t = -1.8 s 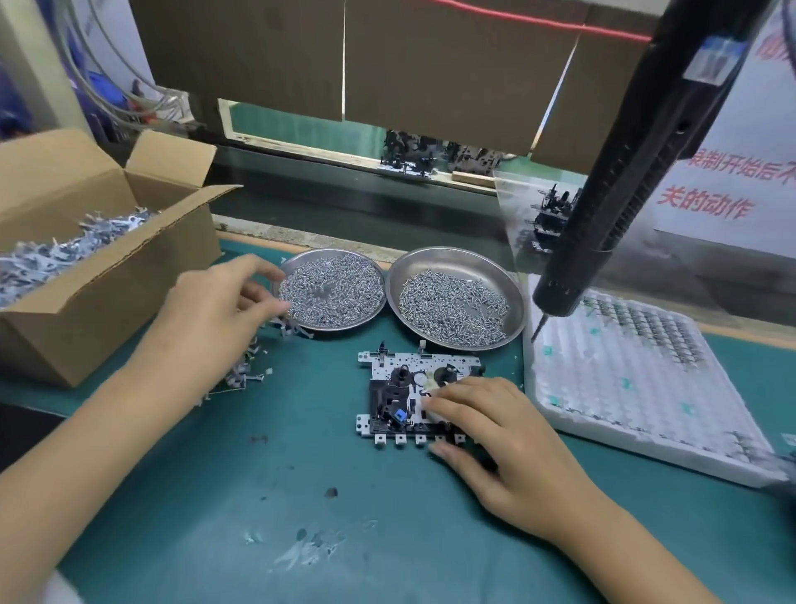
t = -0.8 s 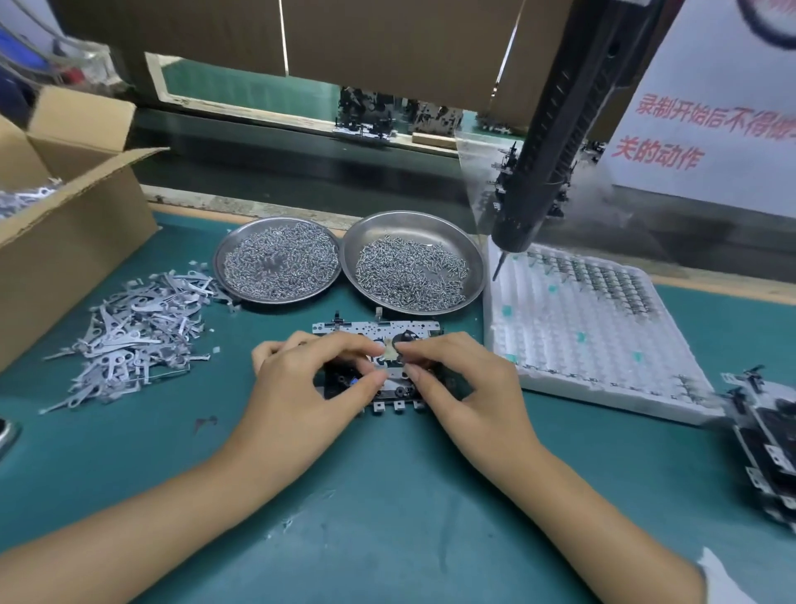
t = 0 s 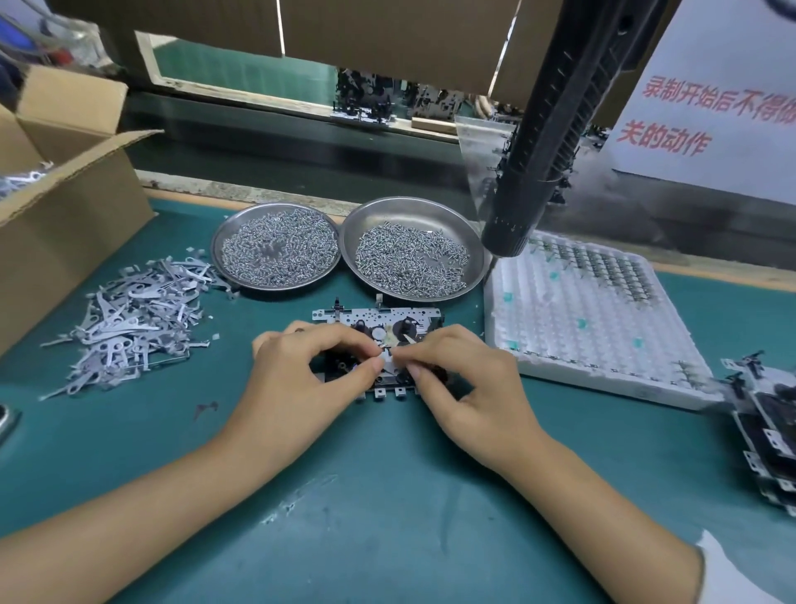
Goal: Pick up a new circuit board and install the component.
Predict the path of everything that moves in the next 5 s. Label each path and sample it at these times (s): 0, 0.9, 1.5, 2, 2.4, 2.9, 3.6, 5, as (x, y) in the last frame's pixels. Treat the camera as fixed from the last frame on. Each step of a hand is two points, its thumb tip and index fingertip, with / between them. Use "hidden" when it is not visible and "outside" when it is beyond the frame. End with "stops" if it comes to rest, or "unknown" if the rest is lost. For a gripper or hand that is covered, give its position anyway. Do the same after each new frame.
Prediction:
small flat metal lever: (393, 354) (394, 358) (397, 354) (394, 354) (410, 342) stops
left hand: (397, 355)/(391, 348) (382, 361)/(386, 344) (385, 363)/(395, 340) (384, 360)/(396, 340) (391, 363)/(399, 338) (386, 364)/(397, 336) (391, 363)/(399, 324) (280, 260)/(286, 240)
right hand: (414, 361)/(394, 350) (405, 375)/(393, 364) (419, 370)/(401, 370) (408, 365)/(404, 361) (424, 337)/(413, 337) (406, 366)/(407, 366) (429, 333)/(420, 339) (430, 328)/(422, 340)

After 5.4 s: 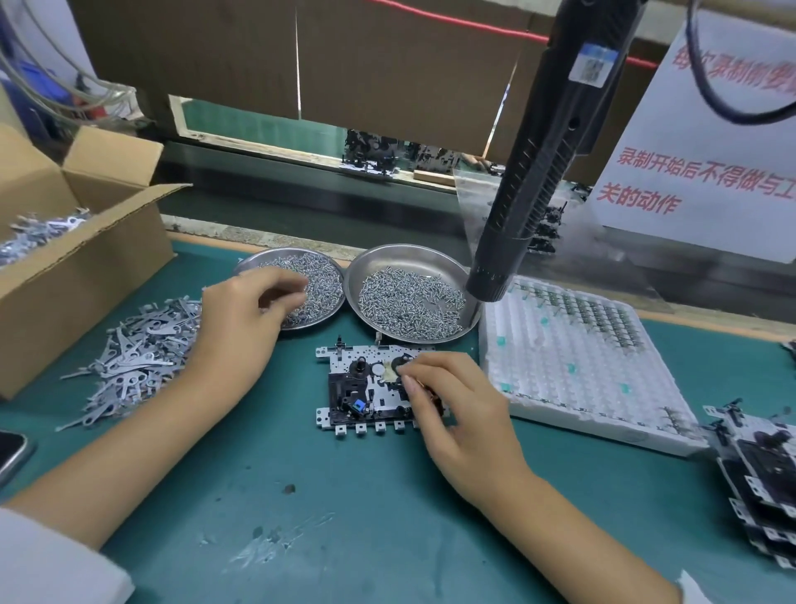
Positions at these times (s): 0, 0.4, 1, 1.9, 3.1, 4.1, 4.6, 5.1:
small metal tape head component: hidden hidden hidden hidden hidden hidden (624, 326) (403, 358)
left hand: (299, 296)/(305, 282) (324, 319)/(325, 316) (344, 327)/(352, 306) (390, 361)/(389, 328) (401, 375)/(406, 344) (382, 352)/(384, 335) (384, 357)/(386, 337) (396, 363)/(403, 342)
right hand: (410, 374)/(403, 369) (429, 319)/(432, 313) (420, 305)/(416, 297) (408, 345)/(404, 326) (404, 383)/(403, 351) (655, 340)/(611, 326) (660, 335)/(630, 336) (408, 371)/(406, 339)

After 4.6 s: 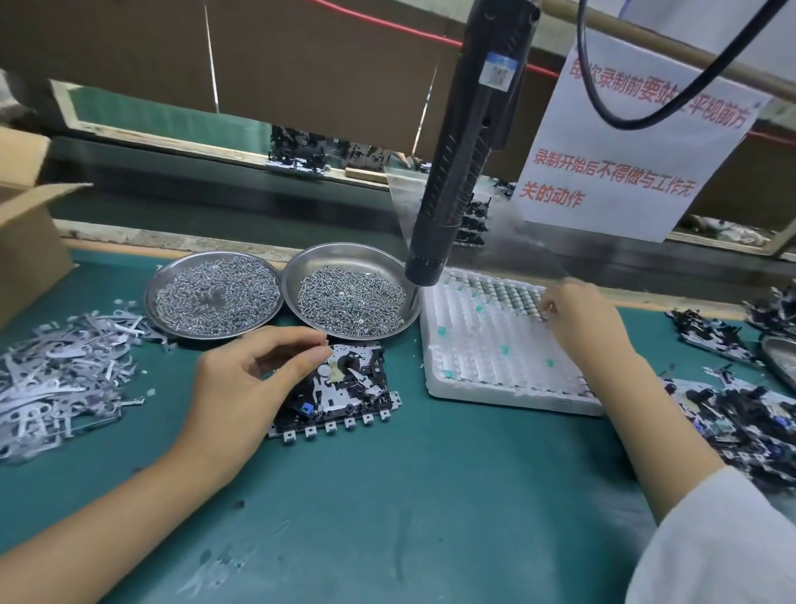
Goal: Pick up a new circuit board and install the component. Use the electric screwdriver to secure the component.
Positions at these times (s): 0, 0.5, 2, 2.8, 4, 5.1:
black electric screwdriver: (466, 139) (466, 139) (466, 139) (466, 139) (414, 211) (419, 212)
small metal tape head component: (545, 308) (348, 356) (330, 395) (333, 400) stops
left hand: (327, 356)/(328, 336) (340, 361)/(346, 339) (303, 355)/(320, 353) (336, 415)/(342, 376) (336, 415)/(341, 395) (335, 414)/(340, 393)
right hand: (574, 313)/(550, 316) (353, 367)/(349, 336) (336, 407)/(329, 397) (342, 410)/(330, 396) (351, 260)/(390, 238) (350, 265)/(389, 240)

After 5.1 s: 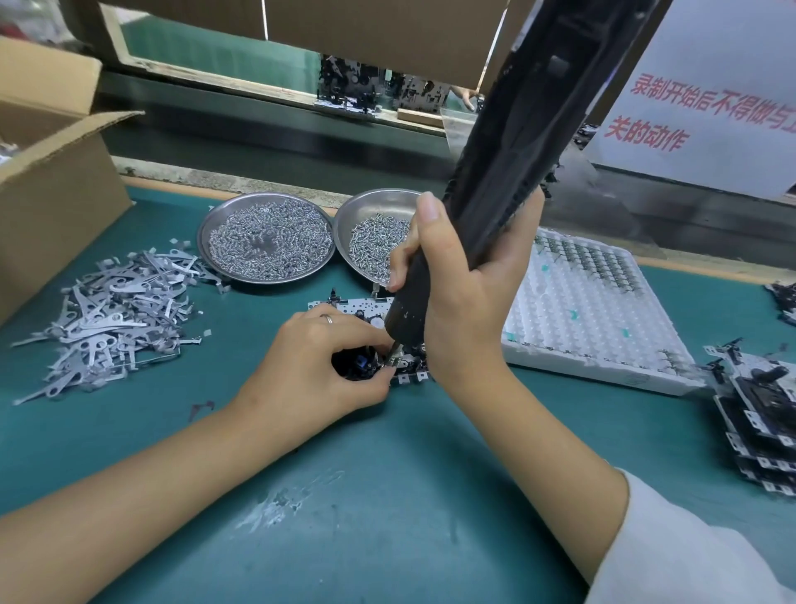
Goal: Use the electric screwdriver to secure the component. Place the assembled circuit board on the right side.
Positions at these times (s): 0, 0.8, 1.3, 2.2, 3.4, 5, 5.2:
black and silver cassette mechanism board: (377, 342) (379, 342) (382, 343) (411, 365) (678, 290) (691, 297) (691, 297)
black electric screwdriver: (516, 137) (549, 133) (520, 133) (589, 56) stops
left hand: (391, 369)/(396, 348) (390, 374)/(401, 348) (394, 375)/(404, 342) (314, 275)/(338, 258) (383, 326)/(394, 307) unknown
right hand: (421, 205)/(467, 177) (448, 188)/(488, 175) (444, 209)/(491, 167) (371, 399)/(397, 270) (646, 281)/(655, 249) unknown

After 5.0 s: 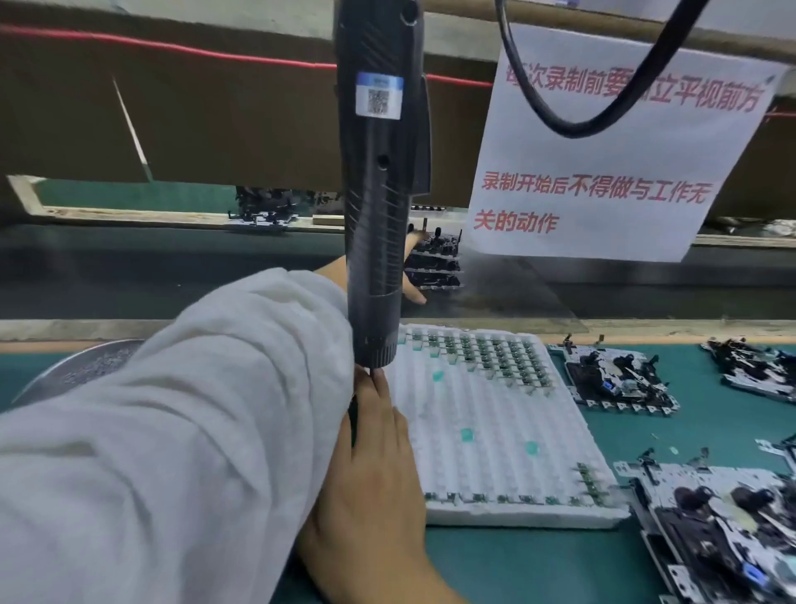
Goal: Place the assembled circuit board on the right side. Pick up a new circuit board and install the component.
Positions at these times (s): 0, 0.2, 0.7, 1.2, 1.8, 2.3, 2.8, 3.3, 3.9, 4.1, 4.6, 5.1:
black and silver cassette mechanism board: hidden hidden hidden (310, 176) outside (133, 570) (122, 584) outside (133, 582) (139, 581) (148, 576) (161, 569)
small flat metal lever: hidden hidden hidden hidden hidden hidden hidden hidden (169, 558) (172, 558) (180, 561) (219, 532)

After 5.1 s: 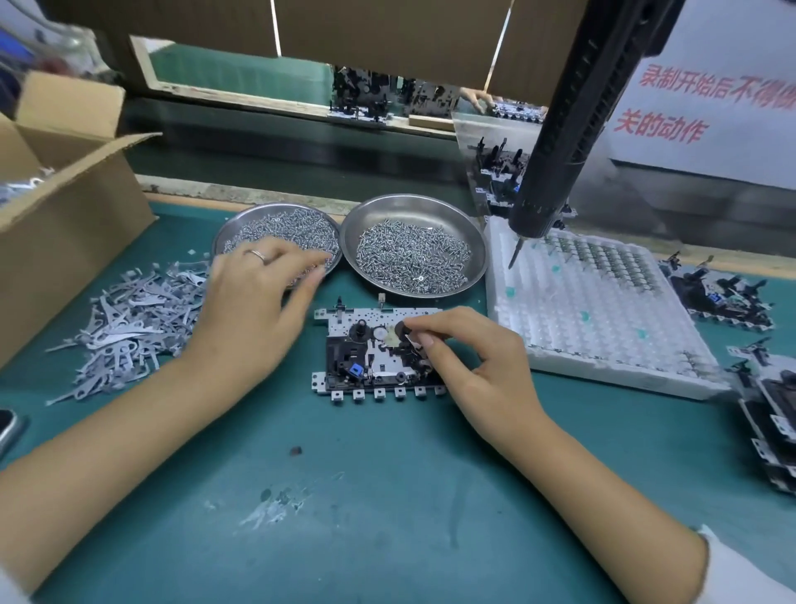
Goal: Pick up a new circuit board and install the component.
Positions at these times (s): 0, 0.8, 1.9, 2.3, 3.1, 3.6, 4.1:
left hand: (320, 270)/(325, 258) (292, 250)/(292, 248) (354, 292)/(358, 278) (359, 296)/(358, 278) (372, 301)/(370, 280) (385, 311)/(376, 282) (382, 309)/(374, 284)
right hand: (424, 335)/(404, 324) (427, 332)/(407, 319) (412, 275)/(413, 257) (425, 252)/(416, 247) (428, 254)/(421, 248) (393, 304)/(378, 308) (387, 299)/(375, 320)

